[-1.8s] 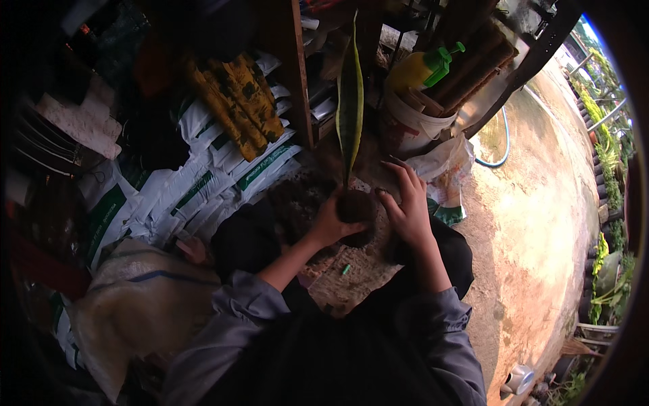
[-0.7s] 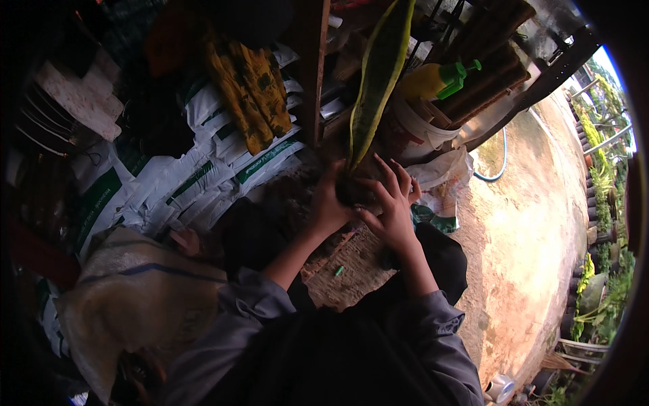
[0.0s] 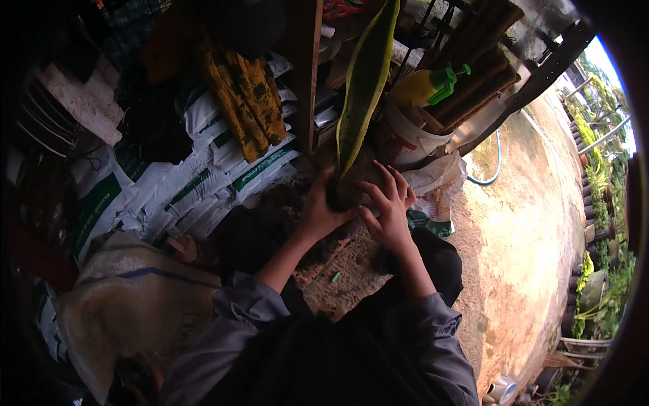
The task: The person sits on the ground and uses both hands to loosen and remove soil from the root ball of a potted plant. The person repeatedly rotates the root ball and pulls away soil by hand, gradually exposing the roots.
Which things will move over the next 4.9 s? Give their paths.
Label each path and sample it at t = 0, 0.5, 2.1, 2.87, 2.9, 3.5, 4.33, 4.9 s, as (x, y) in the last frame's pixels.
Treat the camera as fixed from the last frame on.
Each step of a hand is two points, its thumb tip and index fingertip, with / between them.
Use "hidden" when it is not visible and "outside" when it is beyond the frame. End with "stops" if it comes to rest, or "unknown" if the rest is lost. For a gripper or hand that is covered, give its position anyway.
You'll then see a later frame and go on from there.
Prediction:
snake plant with brown fibrous root ball: (346, 192) (336, 190) (350, 186) (378, 180) (380, 177) (407, 189) (408, 192) (402, 190)
left hand: (359, 208)/(343, 170) (352, 206)/(336, 171) (323, 172)/(325, 162) (405, 206)/(396, 169) (407, 205)/(397, 168) (437, 232)/(434, 193) (425, 239)/(413, 184) (423, 249)/(416, 199)
right hand: (363, 208)/(365, 180) (370, 212)/(363, 187) (352, 206)/(372, 172) (392, 200)/(367, 180) (392, 200)/(368, 180) (420, 211)/(406, 175) (391, 222)/(424, 173) (380, 211)/(427, 175)

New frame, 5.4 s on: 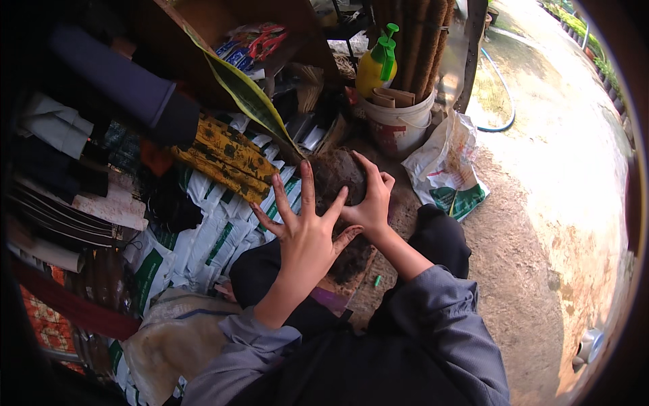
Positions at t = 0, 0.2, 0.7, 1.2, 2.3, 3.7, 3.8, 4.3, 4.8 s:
snake plant with brown fibrous root ball: (339, 180) (339, 180) (333, 188) (336, 182) (356, 174) (356, 169) (357, 168) (354, 176) (361, 178)
left hand: (357, 228)/(344, 192) (367, 226)/(351, 188) (363, 229)/(337, 191) (349, 235)/(324, 194) (365, 240)/(339, 203) (376, 238)/(338, 196) (379, 245)/(339, 198) (371, 250)/(331, 204) (387, 262)/(351, 210)
right hand: (335, 199)/(355, 158) (335, 196)/(353, 158) (328, 205)/(346, 162) (331, 203)/(354, 156) (383, 165)/(341, 162) (387, 163)/(339, 158) (388, 163)/(336, 158) (377, 167)/(329, 162) (391, 170)/(341, 155)

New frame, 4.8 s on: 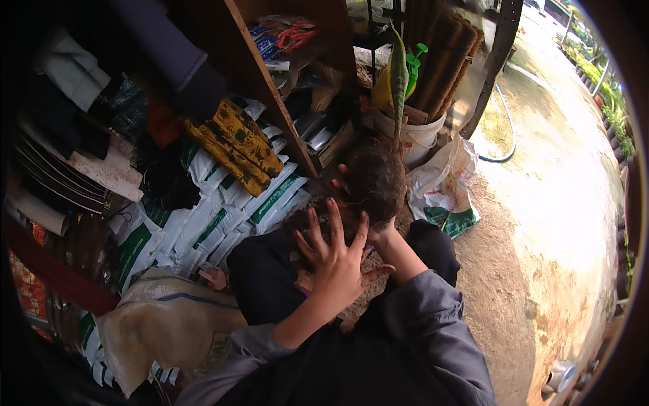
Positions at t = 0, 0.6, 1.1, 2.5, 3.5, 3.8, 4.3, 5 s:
snake plant with brown fibrous root ball: (376, 183) (382, 182) (350, 184) (356, 188) (337, 167) (331, 158) (339, 174) (323, 173)
left hand: (391, 267)/(364, 212) (390, 253)/(366, 205) (360, 224)/(316, 181) (344, 171)/(340, 166) (326, 143)/(341, 142) (316, 137)/(332, 133) (335, 156)/(338, 151) (329, 158)/(329, 143)
right hand: (406, 180)/(361, 158) (417, 181)/(361, 161) (366, 176)/(349, 167) (364, 175)/(373, 166) (389, 163)/(385, 163) (360, 194)/(363, 189) (363, 249)/(358, 241) (371, 261)/(364, 249)

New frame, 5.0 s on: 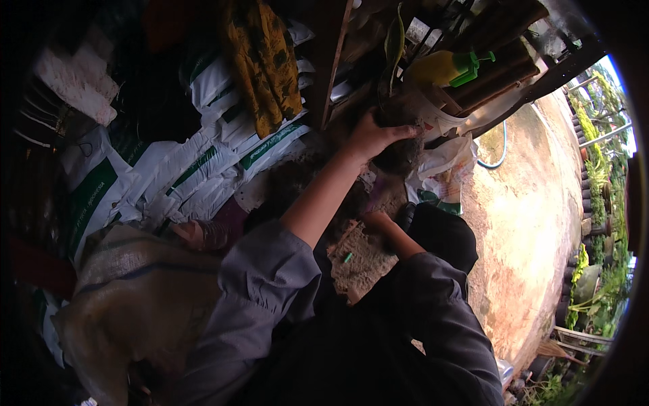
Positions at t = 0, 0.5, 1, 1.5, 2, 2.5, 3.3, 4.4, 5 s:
snake plant with brown fibrous root ball: (396, 142) (387, 136) (378, 124) (354, 100) (359, 105) (348, 103) (334, 107) (408, 140) (389, 183)
left hand: (419, 131)/(406, 110) (404, 125)/(396, 109) (399, 116)/(385, 97) (369, 118)/(333, 79) (376, 127)/(337, 85) (365, 123)/(330, 79) (351, 131)/(306, 75) (412, 122)/(410, 99) (377, 152)/(398, 156)
right hand: (364, 233)/(357, 218) (363, 229)/(357, 220) (363, 222)/(359, 215) (348, 212)/(346, 204) (333, 207)/(333, 201) (329, 203)/(330, 196) (324, 194)/(323, 187) (419, 179)/(420, 165) (419, 182)/(421, 167)

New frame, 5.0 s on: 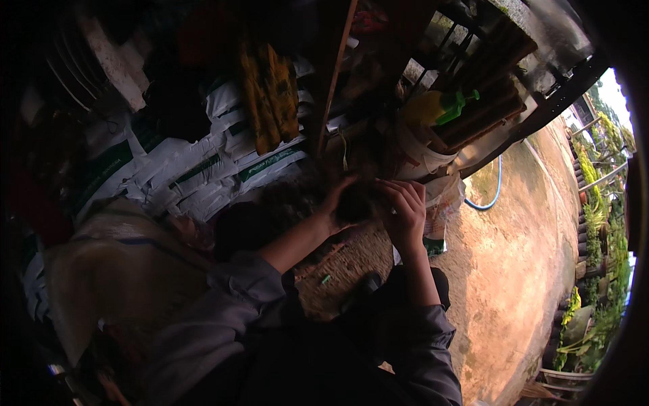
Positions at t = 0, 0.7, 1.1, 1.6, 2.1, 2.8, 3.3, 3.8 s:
snake plant with brown fibrous root ball: (356, 201) (341, 181) (335, 184) (345, 188) (350, 182) (350, 188) (342, 182) (344, 184)
left hand: (350, 175)/(371, 181) (323, 164)/(343, 163) (320, 165)/(341, 165) (331, 164)/(355, 164) (335, 162)/(357, 164) (338, 166)/(360, 172) (325, 157)/(350, 161) (328, 160)/(350, 165)
right hand: (380, 199)/(379, 184) (353, 214)/(339, 195) (360, 212)/(343, 189) (376, 208)/(359, 186) (376, 201)/(366, 176) (370, 209)/(354, 190) (359, 212)/(343, 199) (356, 211)/(336, 199)

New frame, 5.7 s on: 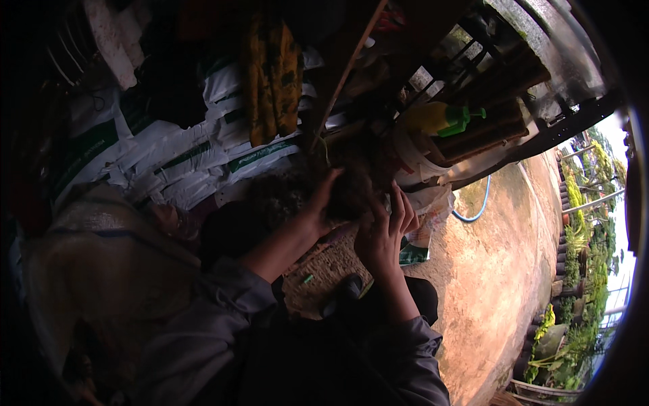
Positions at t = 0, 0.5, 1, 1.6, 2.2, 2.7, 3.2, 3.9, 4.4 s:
snake plant with brown fibrous root ball: (351, 193) (350, 186) (346, 185) (349, 187) (352, 189) (349, 190) (352, 197) (353, 189) (341, 183)
left hand: (339, 167)/(361, 178) (338, 161)/(361, 167) (333, 159)/(357, 165) (337, 162)/(360, 170) (345, 166)/(362, 177) (344, 165)/(361, 175) (351, 171)/(361, 179) (344, 164)/(362, 174) (320, 155)/(352, 157)
right hand: (371, 223)/(360, 198) (374, 216)/(372, 191) (376, 221)/(372, 188) (369, 219)/(363, 196) (369, 226)/(363, 193) (378, 220)/(373, 194) (388, 218)/(373, 199) (397, 218)/(389, 200) (366, 220)/(351, 202)

